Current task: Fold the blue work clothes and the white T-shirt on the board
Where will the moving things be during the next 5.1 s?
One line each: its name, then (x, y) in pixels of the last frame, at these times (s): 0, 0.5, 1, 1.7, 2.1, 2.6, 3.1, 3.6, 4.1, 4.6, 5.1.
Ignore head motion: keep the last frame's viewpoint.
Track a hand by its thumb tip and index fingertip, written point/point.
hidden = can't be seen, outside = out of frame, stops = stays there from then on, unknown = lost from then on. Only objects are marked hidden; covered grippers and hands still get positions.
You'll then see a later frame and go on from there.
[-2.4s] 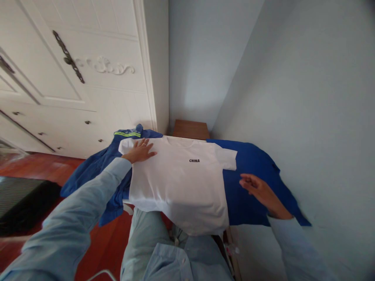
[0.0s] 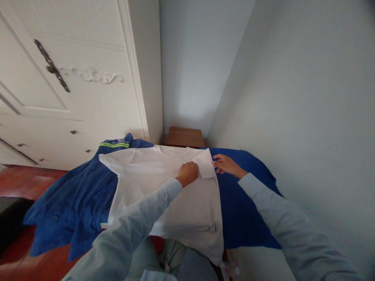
left hand: (195, 169)/(197, 169) (207, 174)/(204, 167) (196, 160)/(195, 154) (192, 166)/(199, 162) (192, 166)/(195, 163) (194, 165)/(194, 164) (193, 165)/(193, 163) (190, 163)/(195, 164) (192, 159)/(195, 162) (193, 157)/(195, 163) (199, 160)/(200, 162)
right hand: (212, 162)/(211, 159) (206, 154)/(206, 148) (206, 156)/(207, 148) (207, 160)/(204, 151) (206, 162)/(201, 153) (207, 158)/(201, 153) (204, 153)/(203, 153) (206, 152)/(204, 152) (205, 150)/(206, 158) (196, 156)/(198, 159) (198, 155)/(197, 160)

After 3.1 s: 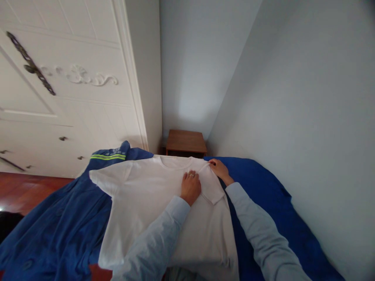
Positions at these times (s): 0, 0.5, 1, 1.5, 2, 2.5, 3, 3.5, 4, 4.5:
white T-shirt: (171, 208) (171, 210) (170, 209) (170, 209) (172, 206) (172, 207) (177, 213) (178, 215) stops
left hand: (198, 180)/(199, 176) (196, 178)/(200, 179) (198, 174)/(201, 177) (200, 173)/(201, 179) (206, 177)/(207, 178) (203, 175)/(204, 181) (181, 168)/(184, 170) (97, 181)/(92, 185) (139, 172)/(135, 173) (131, 195)/(130, 181)
right hand: (210, 164)/(208, 164) (212, 163)/(210, 164) (213, 165)/(215, 173) (203, 173)/(206, 175) (206, 171)/(204, 176) (205, 172)/(203, 176) (206, 174)/(202, 177) (205, 176)/(203, 180) (205, 178)/(203, 178) (204, 180)/(203, 178)

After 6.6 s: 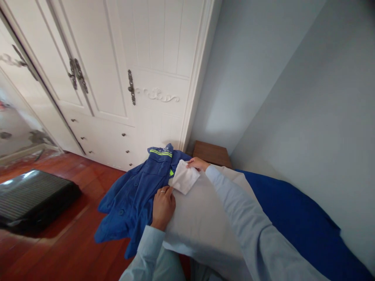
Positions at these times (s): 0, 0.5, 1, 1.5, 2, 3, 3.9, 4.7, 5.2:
white T-shirt: (206, 209) (206, 210) (206, 208) (206, 209) (210, 209) (213, 215) (209, 212) (214, 234) (224, 249)
left hand: (170, 195)/(174, 188) (173, 194)/(173, 186) (169, 196)/(176, 191) (166, 194)/(173, 187) (170, 187)/(171, 187) (180, 201)/(178, 190) (174, 246)/(162, 232) (171, 275)/outside outside/(166, 268)
right hand: (187, 168)/(186, 168) (188, 165)/(186, 164) (181, 163)/(180, 165) (178, 176)/(175, 174) (182, 188)/(177, 183) (206, 210)/(200, 199) outside outside outside

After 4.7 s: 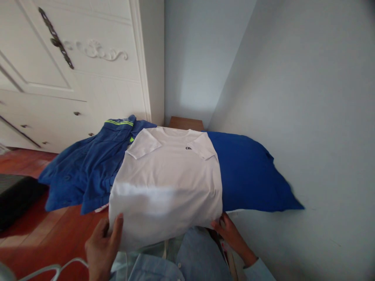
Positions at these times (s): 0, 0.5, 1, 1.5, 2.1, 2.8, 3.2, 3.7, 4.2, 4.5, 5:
white T-shirt: (170, 181) (172, 188) (170, 207) (176, 157) (177, 148) (174, 148) stops
left hand: (123, 216)/(118, 226) (128, 230)/(121, 214) (57, 256)/(61, 232) (101, 123)/(105, 129) (145, 127)/(142, 124) (135, 136)/(131, 136) (131, 162)/(126, 151) (122, 158)/(122, 155) (166, 172)/(167, 168) (166, 169)/(164, 171) (170, 172)/(169, 173)
right hand: (211, 221)/(211, 214) (222, 233)/(217, 224) (265, 220)/(259, 210) (248, 153)/(244, 146) (208, 129)/(210, 128) (211, 135)/(212, 130) (213, 161)/(213, 150) (224, 159)/(222, 153) (190, 175)/(189, 172) (176, 180)/(178, 177) (172, 175)/(173, 176)

